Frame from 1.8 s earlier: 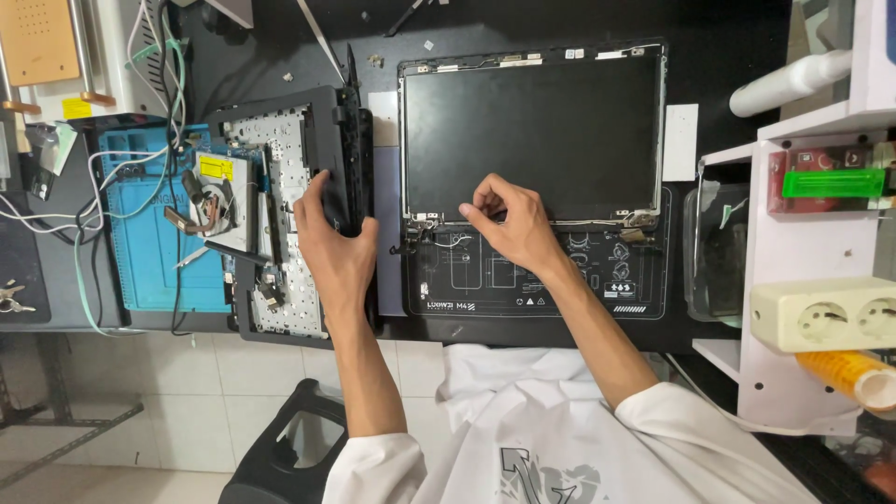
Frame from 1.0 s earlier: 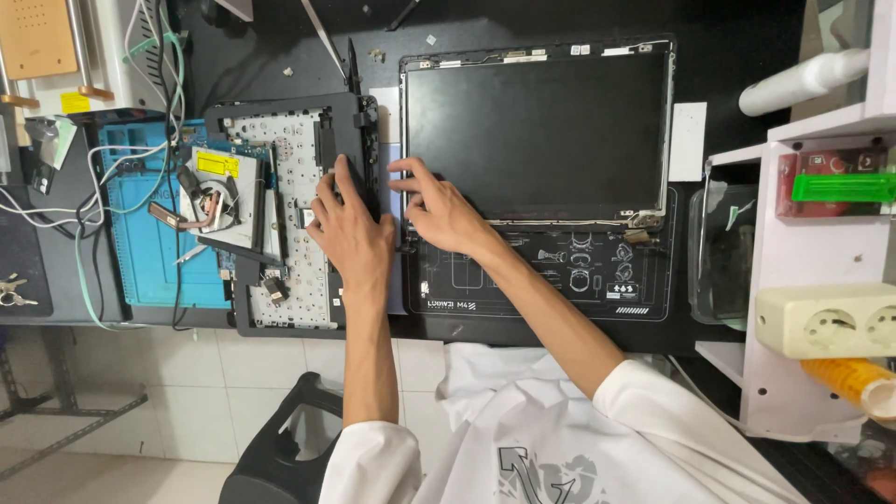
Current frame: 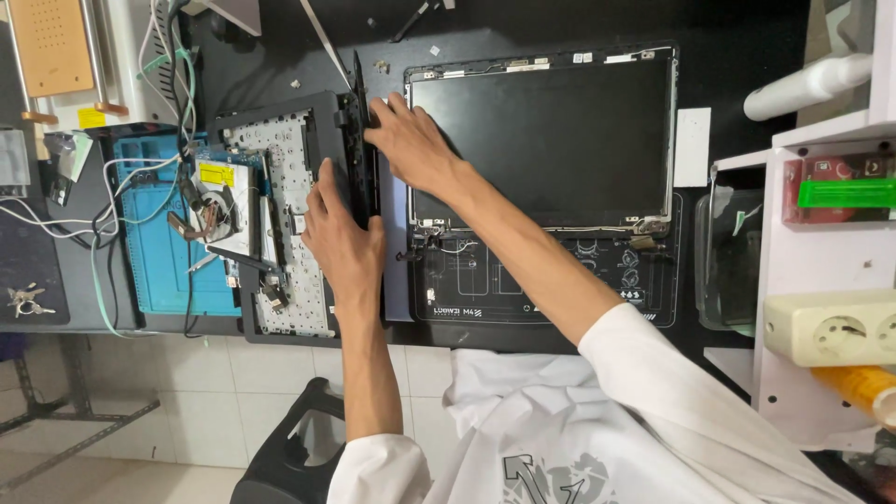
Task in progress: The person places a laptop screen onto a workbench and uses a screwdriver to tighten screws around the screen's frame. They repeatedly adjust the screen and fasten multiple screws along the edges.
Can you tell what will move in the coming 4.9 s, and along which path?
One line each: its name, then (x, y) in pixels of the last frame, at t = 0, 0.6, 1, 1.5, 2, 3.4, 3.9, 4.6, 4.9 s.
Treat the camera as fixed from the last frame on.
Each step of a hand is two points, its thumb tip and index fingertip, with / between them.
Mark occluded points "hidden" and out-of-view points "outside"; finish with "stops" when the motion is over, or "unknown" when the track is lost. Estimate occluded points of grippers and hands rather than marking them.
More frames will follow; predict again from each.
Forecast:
screwdriver with dark handle: hidden (387, 187) (418, 198) (475, 207) (503, 209) (542, 207) (540, 208) (542, 213) (545, 217)
black Acer laptop casing with silver keyboard plate: (295, 220) (294, 220) (293, 221) (299, 229) (304, 237) stops
left hand: (373, 222)/(322, 161) (373, 221)/(324, 163) (374, 225)/(333, 165) (379, 231)/(343, 169) (484, 227)/(485, 213) (526, 237)/(517, 218) (520, 238)/(514, 220) (522, 240)/(518, 222) (524, 244)/(518, 226)
right hand: (401, 151)/(374, 144) (405, 141)/(398, 142) (454, 145)/(448, 139) (553, 150)/(553, 148) (569, 151)/(570, 151) (552, 208)/(555, 198) (554, 214)/(553, 207) stops

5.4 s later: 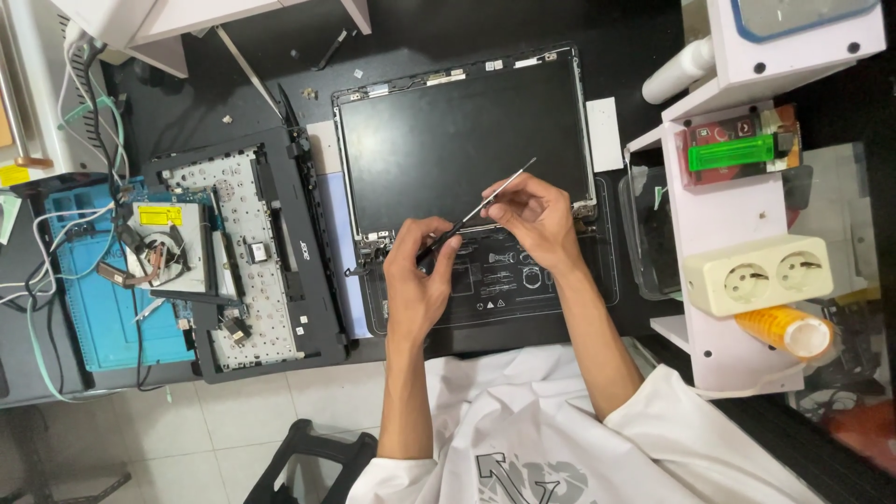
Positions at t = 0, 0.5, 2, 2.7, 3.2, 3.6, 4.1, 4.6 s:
left hand: (457, 240)/(445, 226) (462, 244)/(451, 231) (461, 227)/(463, 220) (459, 226)/(464, 222) (453, 225)/(467, 227) (451, 225)/(469, 236) (448, 223)/(467, 238) (459, 227)/(468, 233)
right hand: (489, 210)/(491, 196) (496, 207)/(495, 200) (487, 189)/(487, 185) (492, 190)/(488, 185) (495, 192)/(490, 190) (497, 192)/(490, 192) (489, 200)/(486, 188) (486, 204)/(491, 194)

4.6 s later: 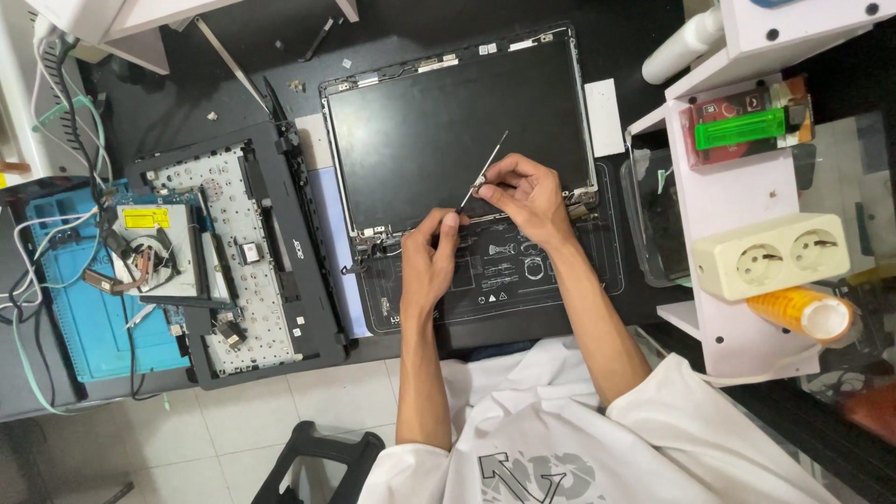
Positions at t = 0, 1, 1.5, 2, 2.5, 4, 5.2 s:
screwdriver with dark handle: (469, 197) (467, 197) (468, 197) (469, 200) (466, 200) (420, 163) (433, 216)
left hand: (454, 215)/(465, 221) (456, 212)/(462, 210) (457, 215)/(460, 211) (455, 217)/(464, 218) (451, 219)/(465, 220) (401, 177)/(398, 172) (414, 227)/(413, 226)
right hand: (481, 190)/(486, 180) (486, 177)/(482, 175) (486, 177)/(480, 176) (490, 178)/(481, 178) (500, 165)/(490, 173) (498, 157)/(492, 151) (491, 168)/(484, 159)

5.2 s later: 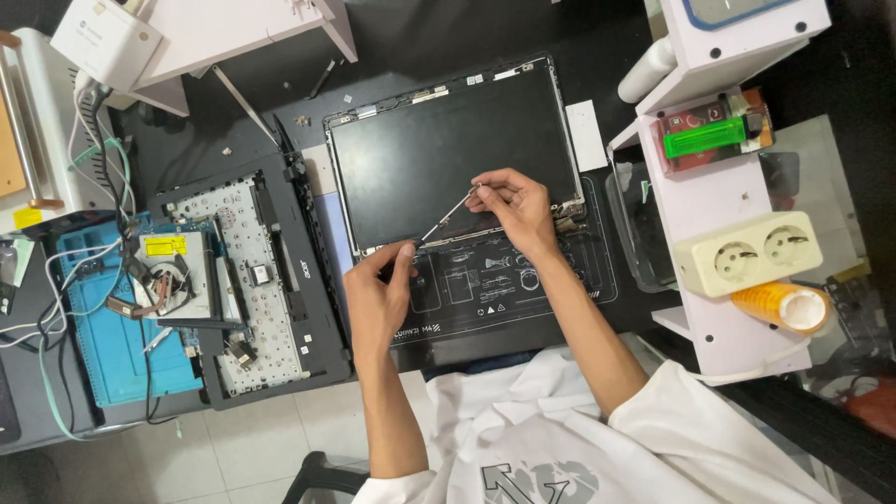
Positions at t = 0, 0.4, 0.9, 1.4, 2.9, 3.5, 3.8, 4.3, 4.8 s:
screwdriver with dark handle: (427, 235) (411, 237) (402, 246) (323, 269) (315, 281) (328, 271) hidden hidden hidden
left hand: (409, 246)/(408, 245) (394, 253)/(386, 244) (385, 260)/(376, 251) (304, 282)/(298, 275) (306, 288)/(300, 287) (320, 278)/(320, 272) (337, 284)/(347, 263) (341, 273)/(341, 260) (344, 271)/(339, 265)
right hand: (481, 188)/(474, 180) (467, 205)/(462, 197) (460, 217)/(452, 201) (404, 281)/(394, 251) (377, 287)/(376, 278) (376, 289)/(376, 278) (378, 287)/(377, 279) (379, 290)/(381, 283) (381, 291)/(385, 282)

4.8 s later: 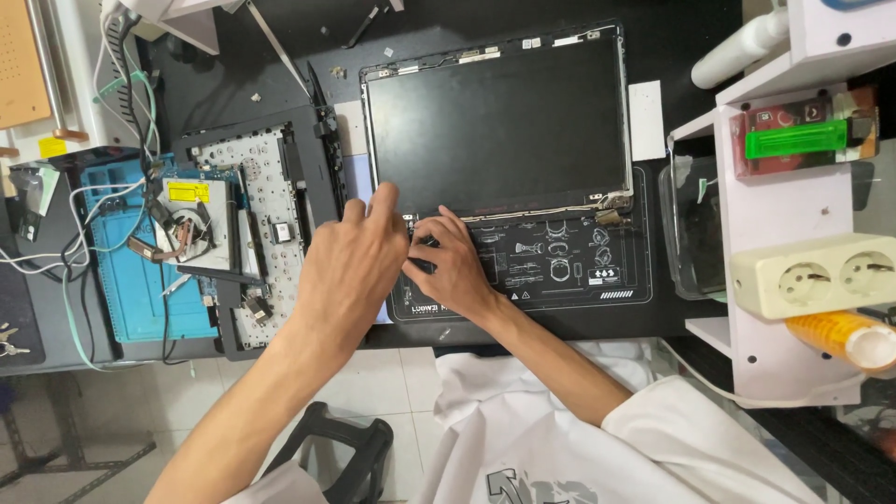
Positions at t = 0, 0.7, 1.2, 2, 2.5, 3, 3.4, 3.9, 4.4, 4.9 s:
screwdriver with dark handle: hidden hidden hidden (364, 227) (478, 201) (495, 203) stops
left hand: (370, 244)/(365, 237) (381, 251)/(386, 232) (388, 246)/(388, 233) (360, 239)/(349, 231) (446, 216)/(445, 218) (459, 215)/(463, 227) (457, 216)/(464, 234) (455, 216)/(463, 226) (455, 217)/(461, 228) (471, 223)/(465, 225)
right hand: (404, 265)/(409, 257) (403, 264)/(408, 256) (401, 265)/(406, 255) (468, 241)/(464, 200) (510, 205)/(509, 190) (511, 199)/(515, 185) (512, 202)/(515, 185) (511, 202)/(516, 187) (511, 201)/(518, 187) (514, 197)/(519, 178)

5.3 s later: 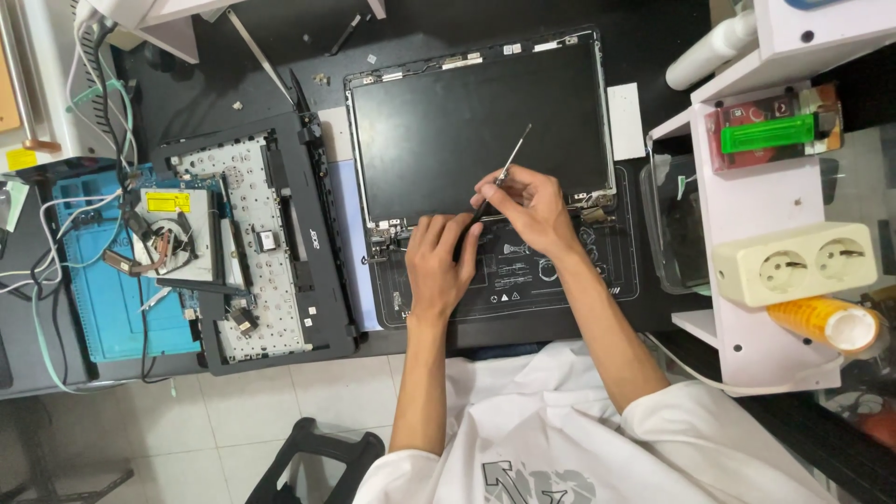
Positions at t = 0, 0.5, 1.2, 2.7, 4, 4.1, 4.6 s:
screwdriver with dark handle: (493, 190) (489, 179) (352, 159) (371, 211) (347, 248) (327, 251) (289, 290)
black Acer laptop casing with silver keyboard plate: (260, 244) (254, 244) (212, 249) (236, 248) (229, 250) stops
left hand: (476, 225)/(466, 218) (340, 258)/(294, 242) (298, 278)/(245, 253) (330, 273)/(276, 235) (359, 274)/(339, 256) (328, 278)/(317, 265) (285, 301)/(277, 298)
right hand: (486, 189)/(481, 187) (480, 163)/(474, 176) (345, 168)/(346, 183) (333, 185)/(329, 178) (350, 204)/(342, 205) (339, 217)/(327, 218) (403, 170)/(397, 163)

